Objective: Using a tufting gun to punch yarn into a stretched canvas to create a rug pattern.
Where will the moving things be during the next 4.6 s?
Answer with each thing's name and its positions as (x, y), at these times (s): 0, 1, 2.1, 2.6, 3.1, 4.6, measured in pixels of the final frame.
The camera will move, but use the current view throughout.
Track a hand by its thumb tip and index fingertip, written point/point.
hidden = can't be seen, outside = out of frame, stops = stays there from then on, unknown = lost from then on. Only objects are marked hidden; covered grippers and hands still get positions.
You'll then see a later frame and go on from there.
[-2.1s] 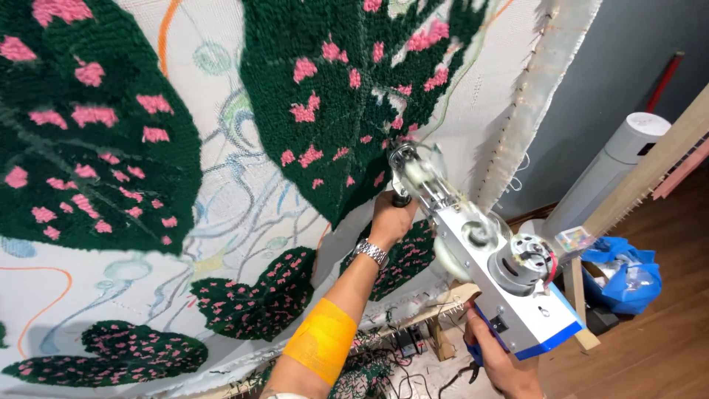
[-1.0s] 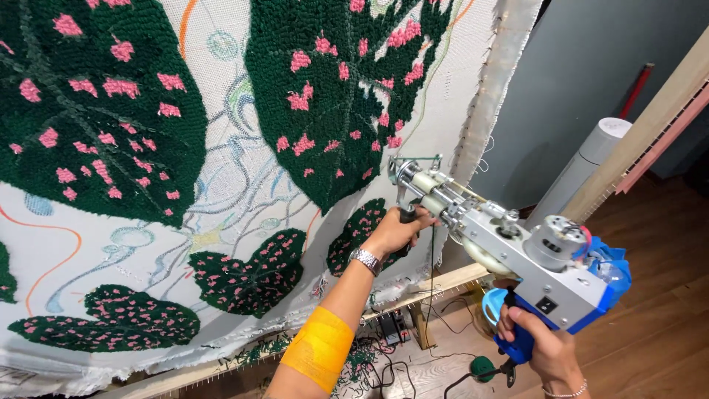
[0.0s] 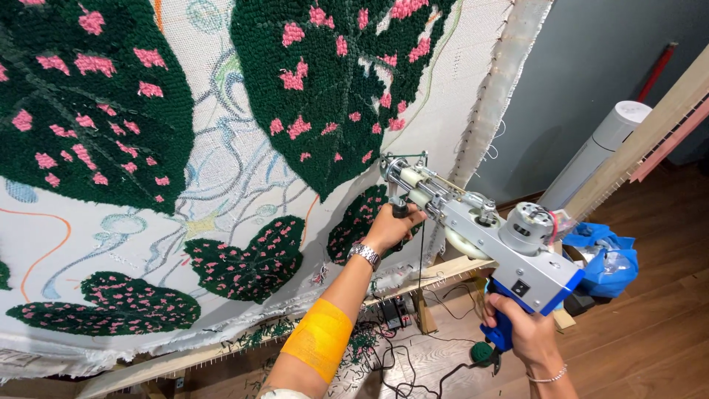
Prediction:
silver and blue tufting gun: (487, 236) (458, 230) (507, 247) (493, 244) (479, 238) (467, 229)
left hand: (426, 215)/(420, 220) (410, 187)/(404, 199) (440, 217)/(430, 220) (430, 218)/(420, 219) (422, 213)/(414, 211) (413, 183)/(405, 190)
right hand: (493, 299)/(484, 278) (455, 282)/(455, 273) (512, 313)/(499, 285) (500, 309)/(487, 284) (486, 303)/(476, 280) (456, 281)/(451, 274)

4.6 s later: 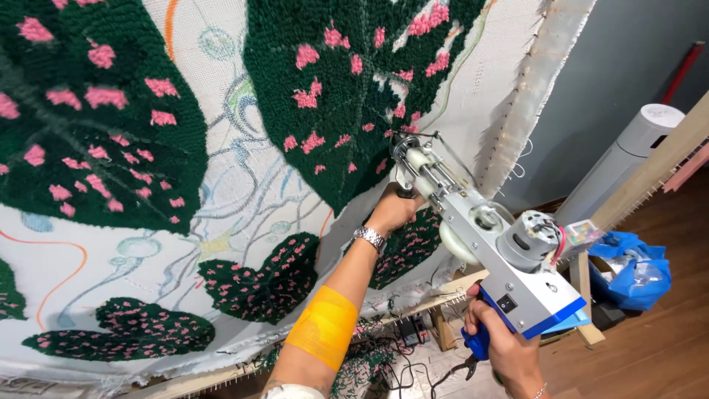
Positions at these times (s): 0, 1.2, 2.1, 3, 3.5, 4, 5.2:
silver and blue tufting gun: (486, 247) (581, 271) (565, 278) (555, 274) (530, 264) (525, 261) (477, 254)
left hand: (428, 198)/(419, 205) (446, 201)/(458, 202) (425, 213)/(419, 215) (461, 239)/(458, 242) (452, 243)/(447, 247) (456, 240)/(450, 242) (423, 210)/(416, 215)
right hand: (477, 304)/(471, 296) (591, 351)/(573, 341) (574, 357)/(554, 324) (568, 349)/(544, 317) (545, 340)/(523, 309) (541, 337)/(520, 309) (474, 317)/(473, 310)

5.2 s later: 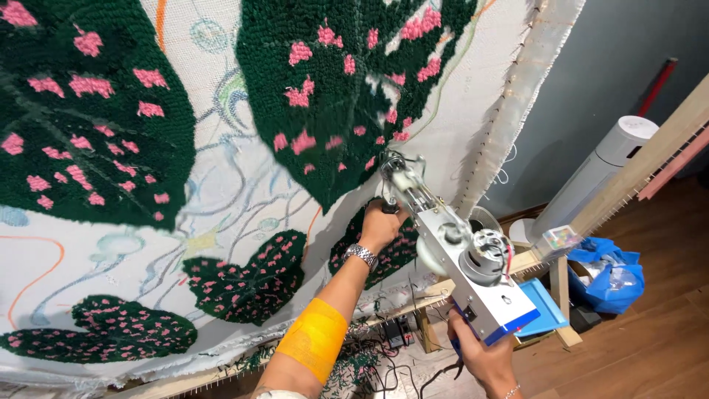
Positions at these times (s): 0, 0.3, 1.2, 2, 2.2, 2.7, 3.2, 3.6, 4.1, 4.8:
silver and blue tufting gun: (456, 253) (456, 252) (473, 248) (532, 273) (513, 270) (506, 266) (480, 254) (462, 251) stops
left hand: (406, 209)/(398, 214) (403, 205)/(398, 213) (410, 193)/(402, 199) (448, 228)/(445, 232) (435, 230)/(433, 235) (435, 235)/(433, 238) (424, 218)/(417, 223) (412, 206)/(407, 214) (411, 202)/(409, 212) (408, 198)/(403, 201)
right hand: (452, 314)/(451, 307) (448, 313)/(448, 300) (457, 304)/(454, 295) (539, 345)/(519, 309) (520, 341)/(503, 309) (515, 337)/(498, 305) (489, 321)/(488, 304) (458, 308)/(455, 300) stops

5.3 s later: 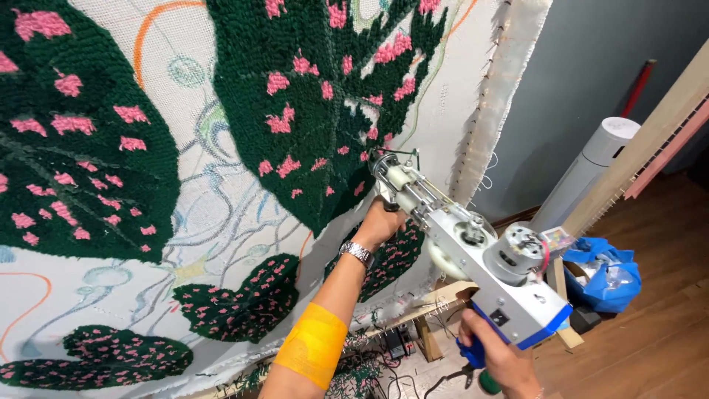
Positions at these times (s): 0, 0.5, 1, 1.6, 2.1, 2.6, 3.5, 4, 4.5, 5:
silver and blue tufting gun: (473, 255) (530, 274) (507, 273) (493, 265) (458, 259) (460, 256) (472, 249) (520, 260) (536, 269) (511, 267)
left hand: (405, 209)/(405, 210) (443, 224)/(437, 229) (436, 248)/(426, 246) (428, 241)/(416, 240) (406, 219)/(403, 226) (407, 212)/(402, 220) (411, 200)/(408, 208) (439, 223)/(432, 222) (443, 225)/(435, 228) (437, 243)/(431, 249)
right hand: (469, 315)/(466, 317) (536, 336)/(518, 312) (519, 335)/(511, 328) (500, 327)/(489, 311) (455, 318)/(451, 309) (457, 313)/(452, 304) (469, 308)/(462, 301) (525, 325)/(519, 325) (544, 338)/(520, 305) (524, 336)/(503, 304)

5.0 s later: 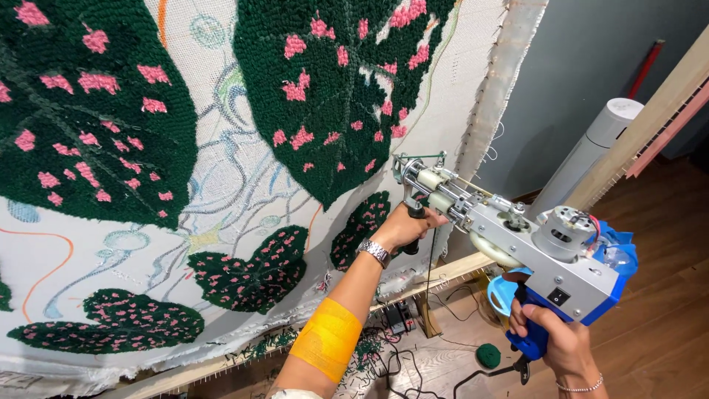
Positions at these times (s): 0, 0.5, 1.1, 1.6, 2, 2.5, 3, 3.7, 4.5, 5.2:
silver and blue tufting gun: (517, 245) (510, 242) (471, 234) (473, 231) (478, 229) (516, 242) (507, 245) (484, 236) (474, 230) (484, 227)
left hand: (445, 222)/(438, 228) (442, 223)/(436, 227) (420, 202)/(412, 204) (423, 196)/(424, 193) (422, 196)/(414, 200) (438, 205)/(438, 208) (440, 219)/(432, 222) (428, 210)/(419, 217) (418, 194)/(415, 196) (422, 184)/(418, 184)
right hand: (528, 310)/(509, 280) (521, 305)/(503, 279) (472, 294)/(468, 284) (470, 291)/(464, 282) (479, 291)/(471, 277) (525, 311)/(513, 294) (519, 317)/(502, 286) (494, 302)/(489, 287) (467, 283)/(462, 278) (480, 280)/(472, 273)

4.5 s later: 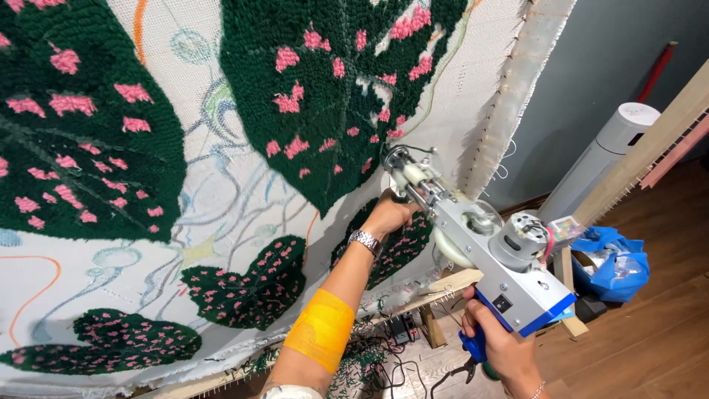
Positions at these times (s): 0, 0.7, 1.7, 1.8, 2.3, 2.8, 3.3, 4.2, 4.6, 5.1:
silver and blue tufting gun: (480, 245) (490, 243) (550, 255) (557, 256) (531, 263) (569, 270) (574, 271) (559, 275) (566, 276) (546, 272)
left hand: (421, 204)/(417, 207) (425, 195)/(421, 194) (458, 207)/(458, 210) (461, 208)/(457, 208) (452, 231)/(449, 233) (394, 167)/(400, 163) (405, 177)/(412, 180) (396, 175)/(404, 174) (425, 221)/(424, 206) (456, 238)/(450, 240)
right hand: (472, 303)/(467, 297) (485, 301)/(478, 293) (560, 332)/(543, 307) (565, 332)/(541, 304) (545, 336)/(526, 308) (575, 341)/(551, 309) (580, 343)/(560, 311) (568, 351)/(549, 320) (576, 352)/(553, 319) (561, 350)/(535, 314)

